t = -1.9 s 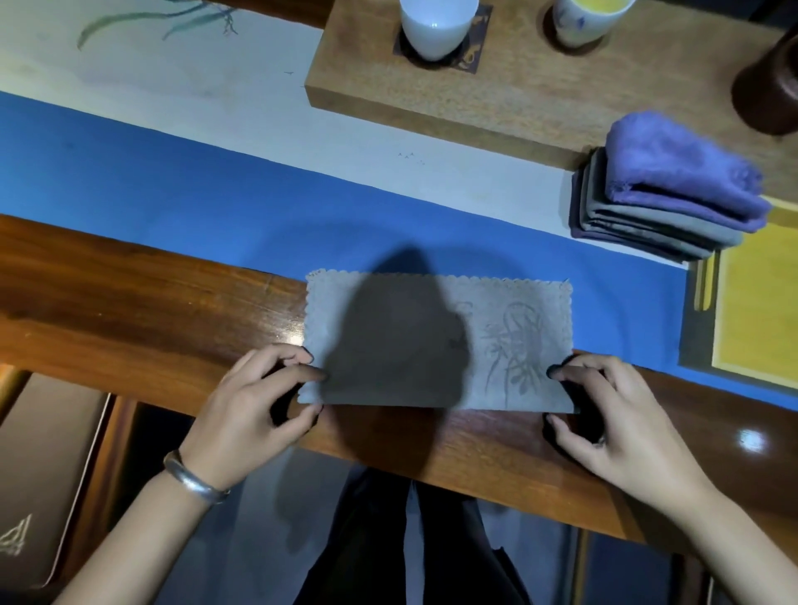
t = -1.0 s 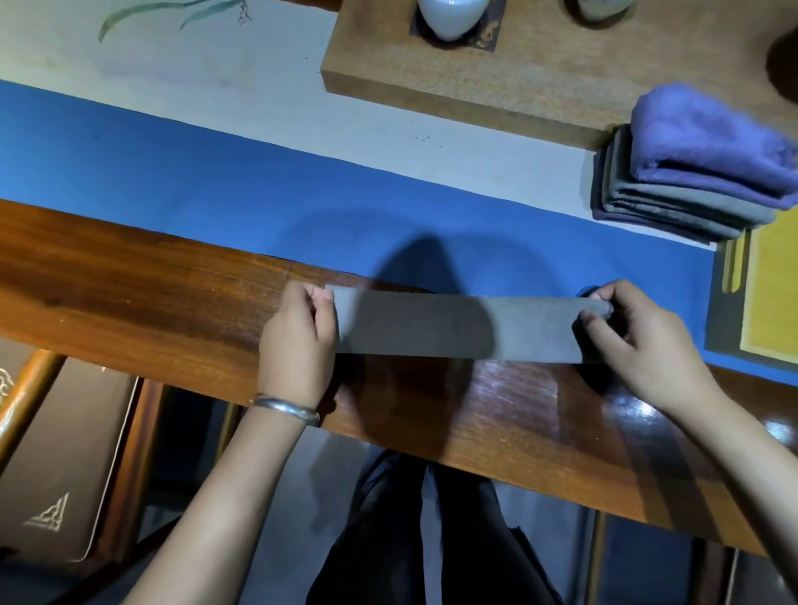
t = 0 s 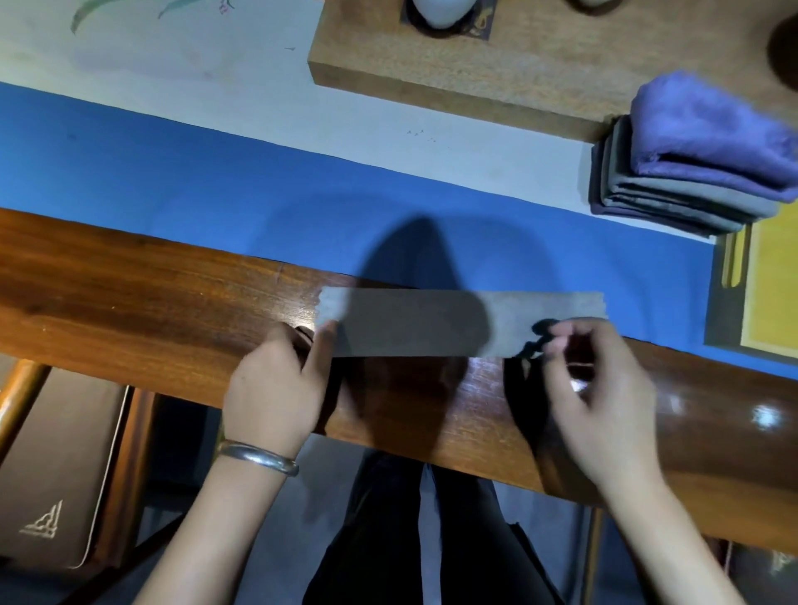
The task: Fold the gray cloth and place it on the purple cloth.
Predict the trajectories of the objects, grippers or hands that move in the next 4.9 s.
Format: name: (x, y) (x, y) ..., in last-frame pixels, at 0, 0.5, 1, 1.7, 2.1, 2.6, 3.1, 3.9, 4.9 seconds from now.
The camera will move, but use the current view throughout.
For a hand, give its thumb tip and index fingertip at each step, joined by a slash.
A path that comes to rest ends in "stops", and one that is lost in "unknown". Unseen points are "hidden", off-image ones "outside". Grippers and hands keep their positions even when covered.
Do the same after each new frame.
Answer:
gray cloth with scalloped edges: (461, 322) (464, 317) (554, 309) (557, 333) (567, 334) (579, 318) outside (701, 151) (563, 219)
stack of folded purple and gray cloths: (701, 156) (701, 156) (701, 156) (701, 156) (701, 156) (701, 156) (701, 156) (692, 197) (569, 229)
left hand: (331, 319)/(305, 344) (368, 300)/(334, 272) (561, 335)/(565, 275) (517, 327)/(510, 297) (537, 327)/(501, 302) (544, 297)/(555, 291) outside/(764, 70) (718, 121)/(636, 162) (534, 209)/(514, 234)
right hand: (554, 344)/(553, 337) (504, 330)/(489, 309) (615, 273)/(565, 318) (602, 341)/(597, 348) (629, 336)/(627, 346) (642, 327)/(635, 339) outside (752, 158)/(771, 172) (622, 216)/(618, 256)

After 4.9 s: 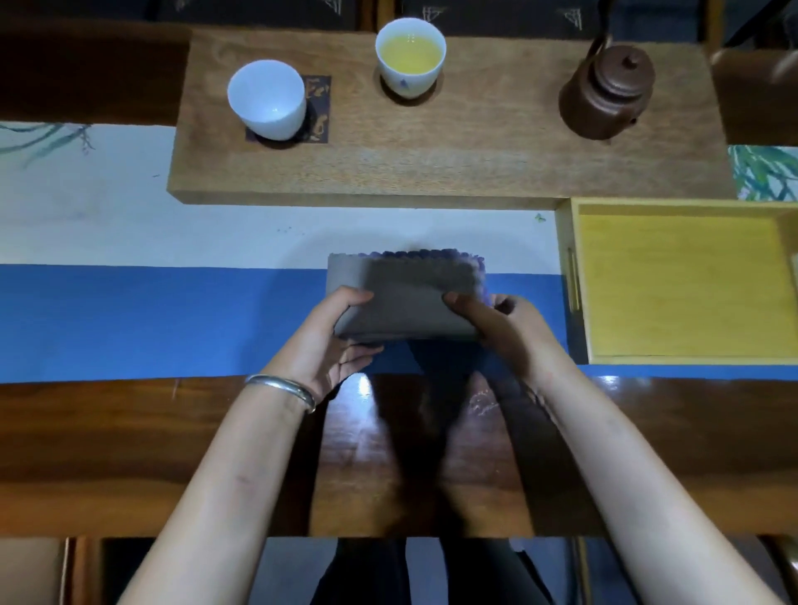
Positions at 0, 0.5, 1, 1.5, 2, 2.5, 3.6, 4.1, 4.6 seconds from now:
gray cloth with scalloped edges: (407, 297) (403, 349) (644, 311) outside (789, 226) (783, 229) outside outside outside
stack of folded purple and gray cloths: (411, 306) (411, 351) (628, 320) (783, 258) (756, 264) (752, 267) (777, 272) (789, 293) (774, 324)
left hand: (371, 301)/(381, 308) (363, 357)/(368, 341) (609, 304)/(588, 298) outside/(770, 210) (776, 224)/(730, 235) (784, 218)/(726, 206) (797, 226)/(771, 232) outside/(777, 243) (783, 312)/(762, 323)
right hand: (443, 293)/(462, 317) (443, 353)/(439, 361) (700, 332)/(651, 321) outside outside outside outside outside outside

